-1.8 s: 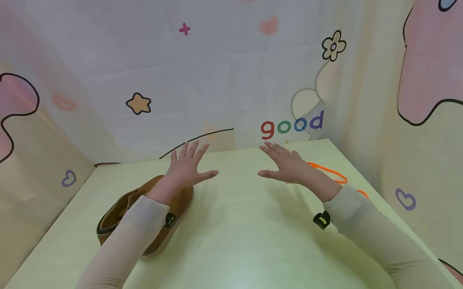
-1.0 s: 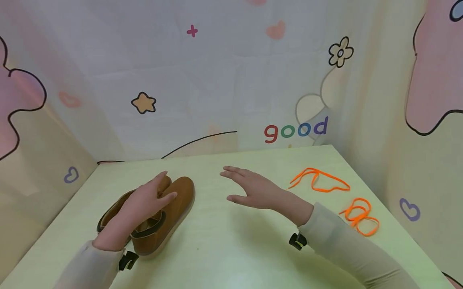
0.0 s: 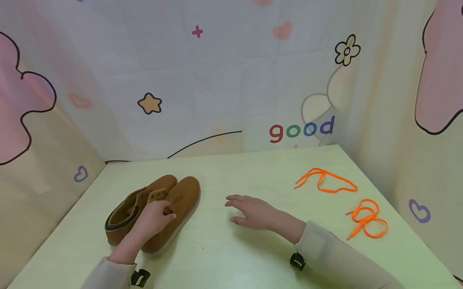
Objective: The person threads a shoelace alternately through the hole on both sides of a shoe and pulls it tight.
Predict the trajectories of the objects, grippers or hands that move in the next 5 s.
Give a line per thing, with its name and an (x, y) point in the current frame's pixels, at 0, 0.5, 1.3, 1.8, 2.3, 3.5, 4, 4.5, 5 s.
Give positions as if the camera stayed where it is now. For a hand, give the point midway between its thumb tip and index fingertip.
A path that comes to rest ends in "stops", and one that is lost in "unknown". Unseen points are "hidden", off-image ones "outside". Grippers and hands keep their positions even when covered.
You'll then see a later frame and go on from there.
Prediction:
brown leather shoe: (172, 214) (190, 204) (223, 195) (236, 193) (243, 192) stops
orange shoelace: (326, 178) (326, 178) (326, 178) (329, 174) hidden (314, 178) (297, 185) (283, 203) (248, 190)
left hand: (179, 213) (189, 207) (219, 199) (232, 196) (236, 193) (243, 188) stops
right hand: (232, 208) (243, 201) (274, 187) (295, 184) unknown

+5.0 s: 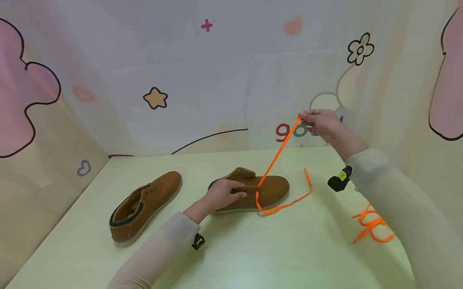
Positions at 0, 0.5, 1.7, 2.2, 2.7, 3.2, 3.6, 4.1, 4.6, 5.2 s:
orange shoelace: (260, 191) (260, 192) (266, 199) (263, 194) (257, 186) (257, 185) (257, 186) (260, 195) stops
left hand: (248, 190) (247, 180) (244, 169) (244, 170) (244, 169) (244, 168) (245, 172) (248, 186) stops
right hand: (295, 118) (292, 136) (253, 171) (252, 169) (266, 126) (277, 103) (282, 134) (263, 189) (257, 184) (253, 189)

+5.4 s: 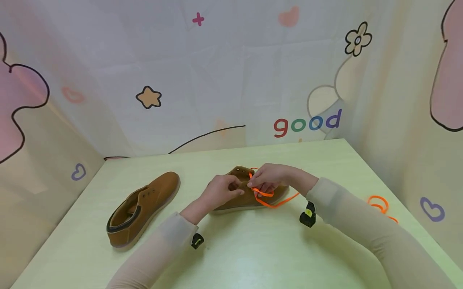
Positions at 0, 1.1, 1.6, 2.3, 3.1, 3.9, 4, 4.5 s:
left hand: (244, 187) (244, 186) (240, 167) stops
right hand: (251, 186) (222, 149) (300, 180) (274, 153) (246, 164) (246, 173) (245, 173) (245, 166)

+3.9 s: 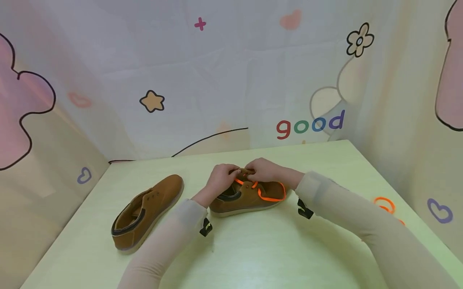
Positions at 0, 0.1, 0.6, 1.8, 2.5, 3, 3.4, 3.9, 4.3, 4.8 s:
orange shoelace: (259, 189) (259, 189) (257, 188) (254, 178) (253, 178) (255, 179) (256, 186) (255, 181) (248, 183) (253, 180)
left hand: (243, 169) (243, 169) (242, 168) (243, 169) (243, 172) (247, 184) (247, 185) (244, 186) stops
right hand: (249, 175) (248, 175) (247, 168) (247, 144) (259, 148) (259, 167) (249, 182) (244, 186) (244, 176) (261, 150)

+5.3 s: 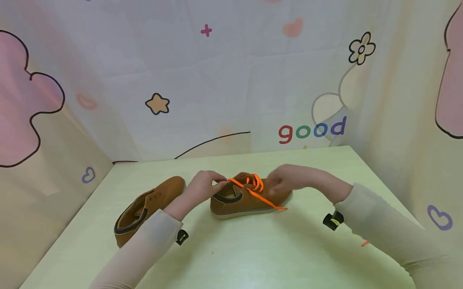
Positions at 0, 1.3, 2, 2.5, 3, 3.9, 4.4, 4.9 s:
brown leather shoe: (251, 198) (252, 198) (251, 198) (250, 198) (249, 198) (252, 198) (251, 198) (275, 192)
orange shoelace: (254, 185) (256, 186) (257, 192) (256, 191) (281, 178) (331, 153) stops
left hand: (230, 181) (240, 175) (241, 174) (240, 180) (233, 181) (232, 184) (228, 193) (257, 192)

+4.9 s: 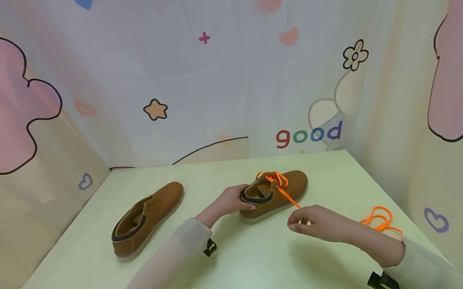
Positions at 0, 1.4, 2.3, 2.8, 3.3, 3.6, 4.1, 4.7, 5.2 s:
brown leather shoe: (273, 196) (322, 171) stops
brown leather shoe: (148, 219) (148, 219) (163, 213) (219, 197) (239, 191) stops
orange shoelace: (381, 222) (381, 222) (381, 222) (381, 222) (381, 222) (381, 222) (373, 225) (308, 202) (288, 210)
left hand: (255, 196) (226, 190) (166, 205) (215, 189) (235, 182) (237, 177) (241, 181) (243, 187) (241, 189)
right hand: (287, 224) (300, 244) (297, 250) (292, 260) (313, 229) (353, 214) (357, 213) (295, 187) (255, 190)

